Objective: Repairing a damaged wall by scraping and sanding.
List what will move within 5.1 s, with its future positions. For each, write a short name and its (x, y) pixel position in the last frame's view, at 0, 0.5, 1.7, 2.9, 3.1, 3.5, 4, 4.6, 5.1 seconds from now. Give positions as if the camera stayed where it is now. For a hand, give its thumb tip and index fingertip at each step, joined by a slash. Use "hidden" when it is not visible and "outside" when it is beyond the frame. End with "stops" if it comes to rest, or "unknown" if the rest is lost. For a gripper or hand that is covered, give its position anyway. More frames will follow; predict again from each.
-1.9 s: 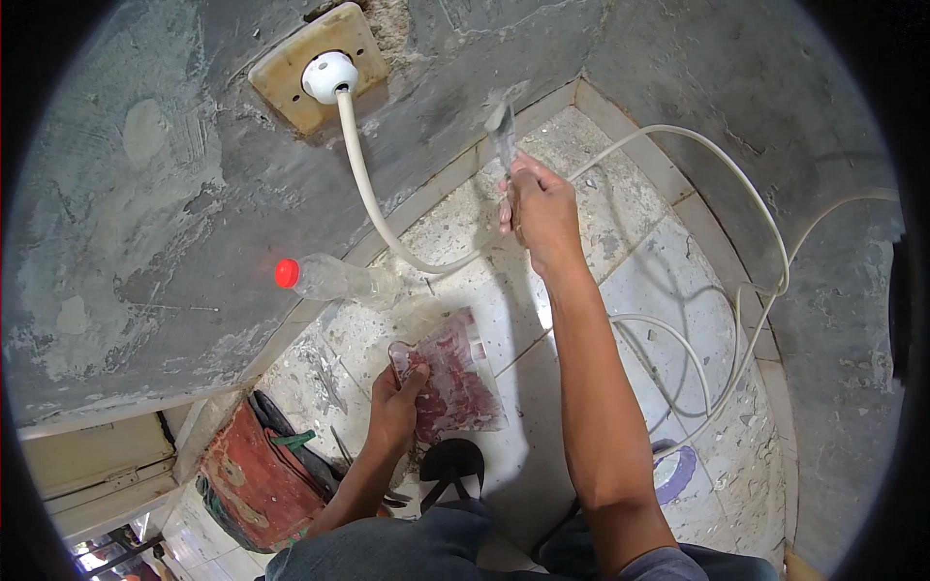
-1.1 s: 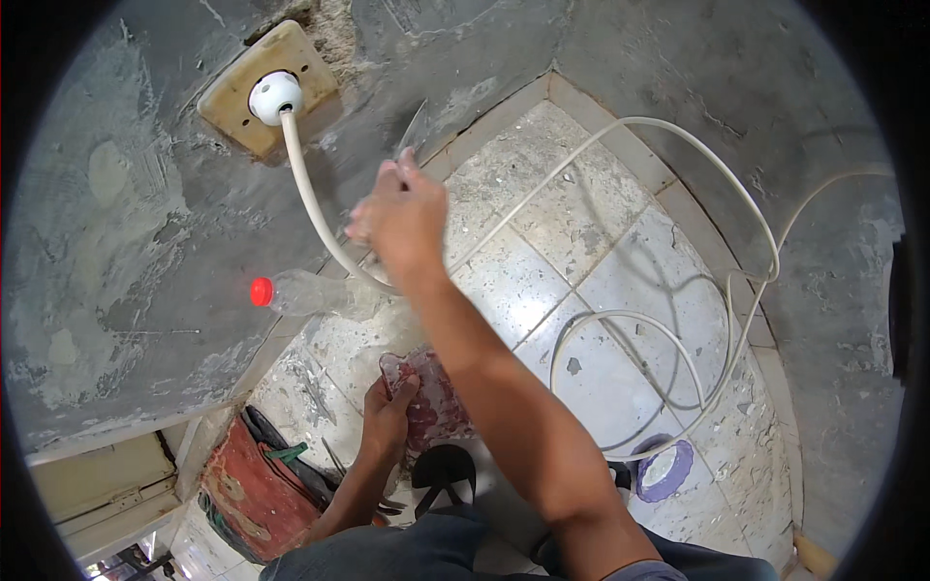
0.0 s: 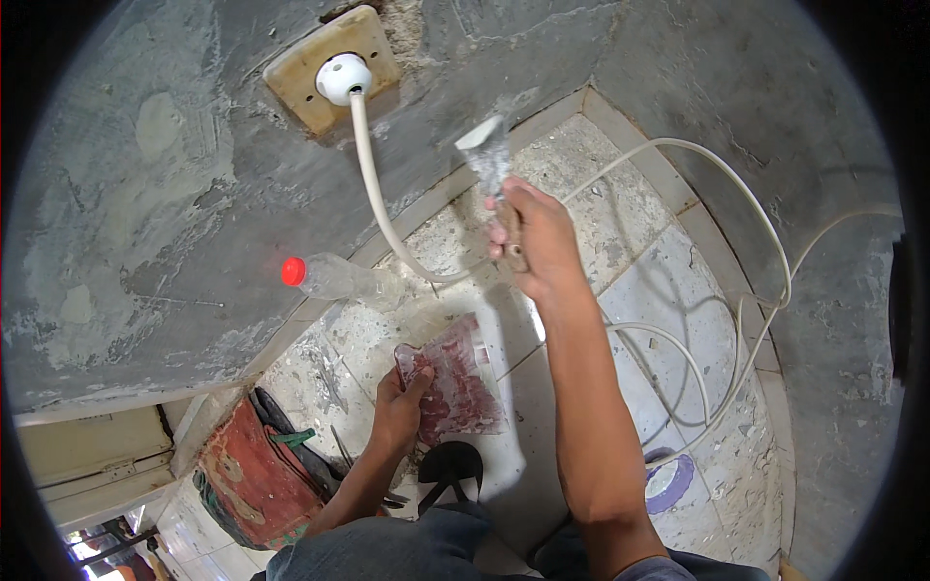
metal putty knife with wooden handle: (497, 186) (487, 154) (542, 191) (627, 351) (618, 346) (593, 339) (608, 312) (528, 169) (502, 153)
red plastic putty spreader: (452, 383) (457, 383) (471, 382) (505, 257) (517, 271) (517, 312) (496, 314) (451, 354) (443, 358)
left hand: (428, 371)/(432, 372) (431, 372)/(434, 374) (445, 367)/(449, 371) (474, 257)/(481, 252) (486, 281)/(494, 275) (492, 335)/(495, 312) (460, 357)/(479, 326) (433, 352)/(435, 353) (425, 353)/(430, 357)
right hand: (506, 187)/(494, 181) (487, 146)/(480, 142) (561, 204)/(540, 190) (650, 351)/(639, 375) (632, 348)/(622, 374) (613, 338)/(603, 357) (629, 313)/(612, 326) (536, 159)/(525, 159) (509, 136)/(495, 140)

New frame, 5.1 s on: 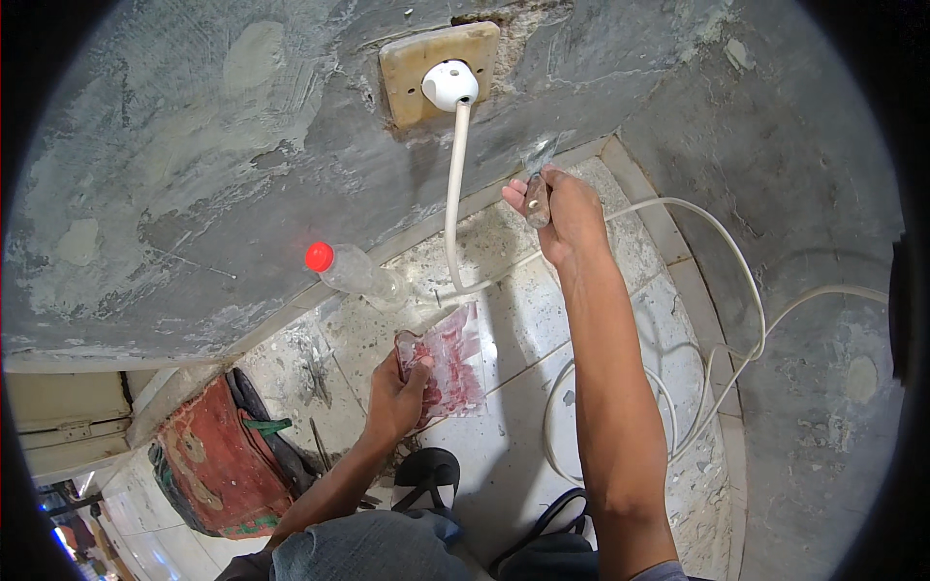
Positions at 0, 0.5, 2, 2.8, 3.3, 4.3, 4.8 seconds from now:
metal putty knife with wooden handle: (538, 184) (495, 209) (508, 185) (555, 191) (516, 214) (529, 210) (525, 215)
red plastic putty spreader: (443, 366) (455, 376) (444, 383) stops
left hand: (427, 359)/(429, 363) (437, 367)/(438, 370) (427, 373)/(430, 374) (422, 376)/(425, 377) (424, 373)/(425, 376) (414, 378)/(413, 360) (418, 379)/(416, 365)
right hand: (549, 170)/(533, 171) (513, 178)/(496, 185) (508, 202)/(503, 189) (552, 205)/(546, 193) (521, 233)/(510, 219) (538, 221)/(528, 211) (538, 223)/(526, 215)

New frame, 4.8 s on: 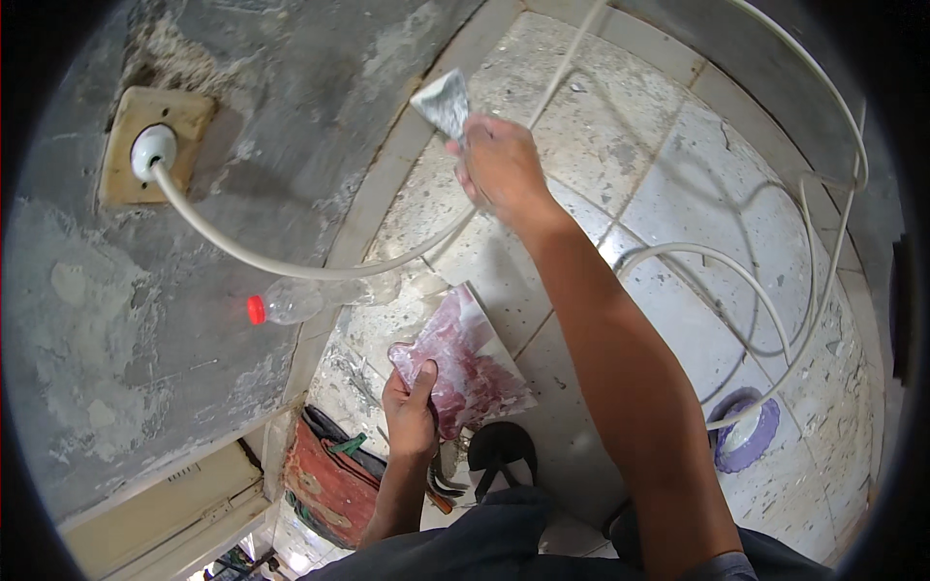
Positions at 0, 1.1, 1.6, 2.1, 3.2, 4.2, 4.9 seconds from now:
metal putty knife with wooden handle: (455, 126) (395, 200) (399, 211) (391, 217) (401, 209) (391, 210) (386, 209)
left hand: (429, 365)/(430, 348) (429, 365)/(434, 366) (432, 370)/(438, 366) (429, 368)/(435, 369) stops
right hand: (473, 126)/(461, 125) (405, 195)/(400, 198) (403, 207)/(401, 210) (398, 207)/(396, 213) (414, 203)/(409, 204) (400, 200)/(395, 209) (385, 197)/(383, 202)

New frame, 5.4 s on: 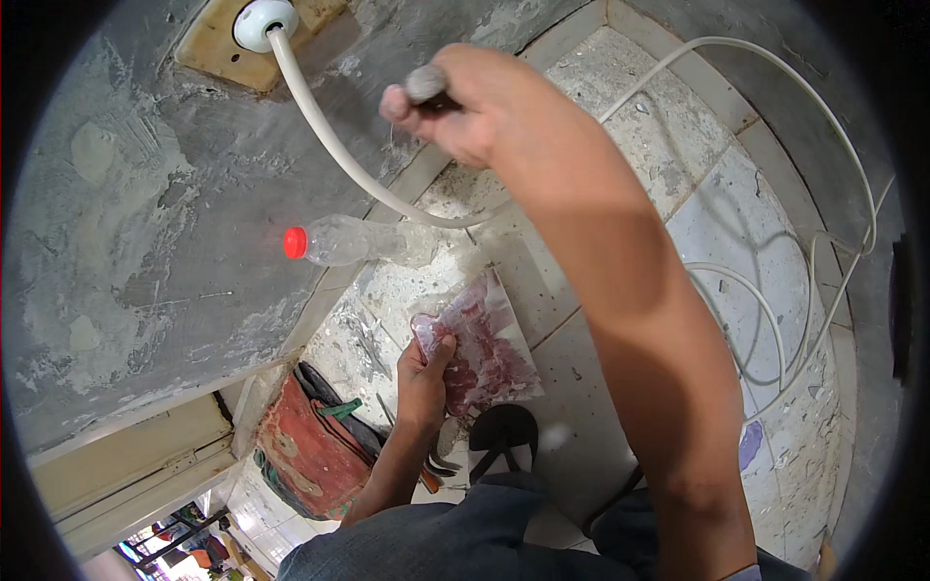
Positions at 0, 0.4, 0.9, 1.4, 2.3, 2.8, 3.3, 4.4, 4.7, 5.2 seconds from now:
metal putty knife with wooden handle: (424, 90) (454, 173) (449, 163) (471, 170) (461, 191) (423, 190) (428, 188) (426, 183) (451, 185) (557, 205)
left hand: (448, 336)/(452, 342) (446, 333)/(450, 338) (445, 343)/(450, 343) (445, 340)/(450, 342) (444, 335)/(449, 327) (445, 341)/(452, 330) (447, 339)/(452, 325) (448, 337)/(455, 323) (446, 336)/(454, 327) (435, 335)/(441, 338)
right hand: (421, 77)/(419, 82) (464, 163)/(458, 167) (468, 158)/(462, 161) (485, 166)/(478, 166) (477, 184)/(467, 185) (439, 182)/(429, 187) (436, 183)/(426, 187) (431, 174)/(425, 178) (470, 178)/(451, 177) (579, 208)/(546, 196)

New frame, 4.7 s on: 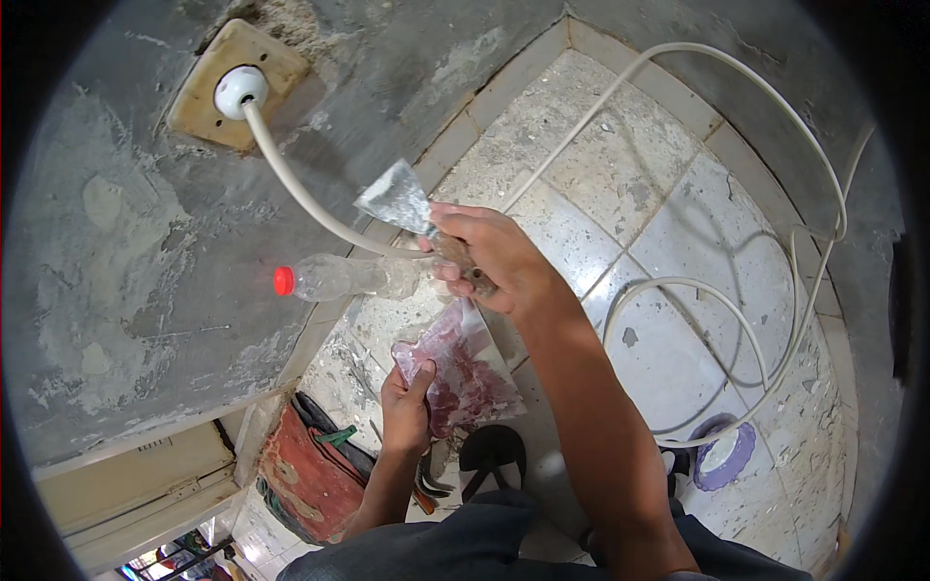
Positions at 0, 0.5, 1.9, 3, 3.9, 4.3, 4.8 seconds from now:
metal putty knife with wooden handle: (421, 222) (517, 233) (394, 247) (418, 238) (369, 242) (421, 252) (414, 240)
red plastic putty spreader: (459, 372) (446, 369) (431, 372) (437, 375) (436, 376) (433, 375) (444, 377)
left hand: (428, 362)/(437, 353) (418, 361)/(425, 364) (404, 368)/(413, 368) (408, 368)/(416, 369) (410, 363)/(418, 364) (406, 366)/(415, 364) (416, 370)/(424, 369)
right hand: (436, 215)/(422, 214) (536, 235)/(509, 225) (406, 235)/(405, 235) (429, 234)/(422, 233) (369, 209)/(363, 214) (431, 248)/(424, 250) (420, 236)/(416, 239)

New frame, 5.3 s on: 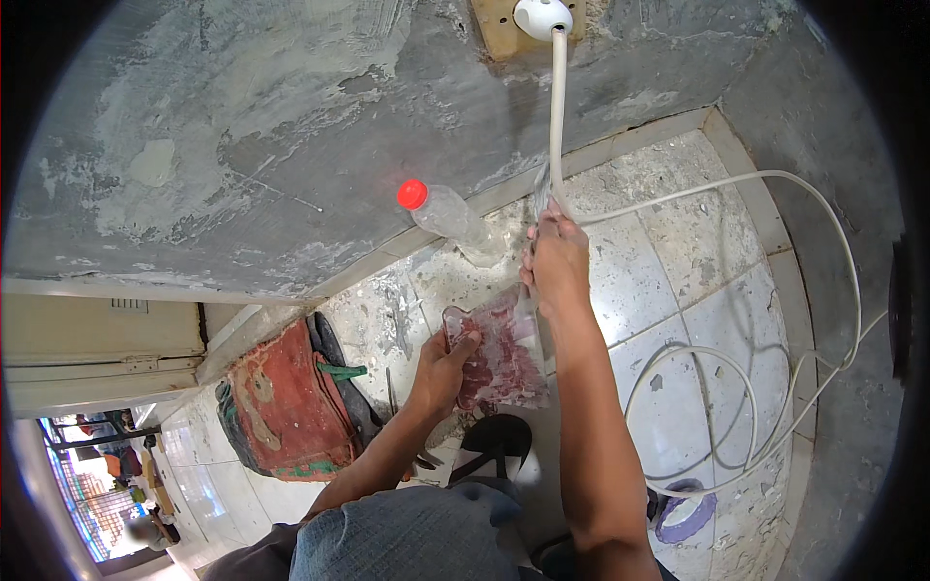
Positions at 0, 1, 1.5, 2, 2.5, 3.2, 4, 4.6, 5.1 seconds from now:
metal putty knife with wooden handle: (542, 203) (538, 193) (506, 225) (484, 203) (486, 202) (476, 181) (483, 205) (483, 197) (481, 187)
red plastic putty spreader: (497, 353) (495, 354) (497, 365) (501, 359) (517, 361) (520, 367) stops
left hand: (475, 333)/(479, 337) (476, 333)/(480, 337) (478, 334)/(483, 336) (484, 336)/(492, 335) (501, 335)/(509, 334) (502, 346)/(511, 345) (501, 347)/(511, 346) (505, 344)/(514, 345) (509, 345)/(516, 348)
right hand: (543, 217)/(531, 217) (528, 219)/(522, 209) (519, 243)/(505, 218) (498, 191)/(493, 178) (501, 191)/(491, 180) (493, 172)/(488, 168) (497, 200)/(494, 192) (490, 185)/(485, 174) (486, 179)/(489, 167)

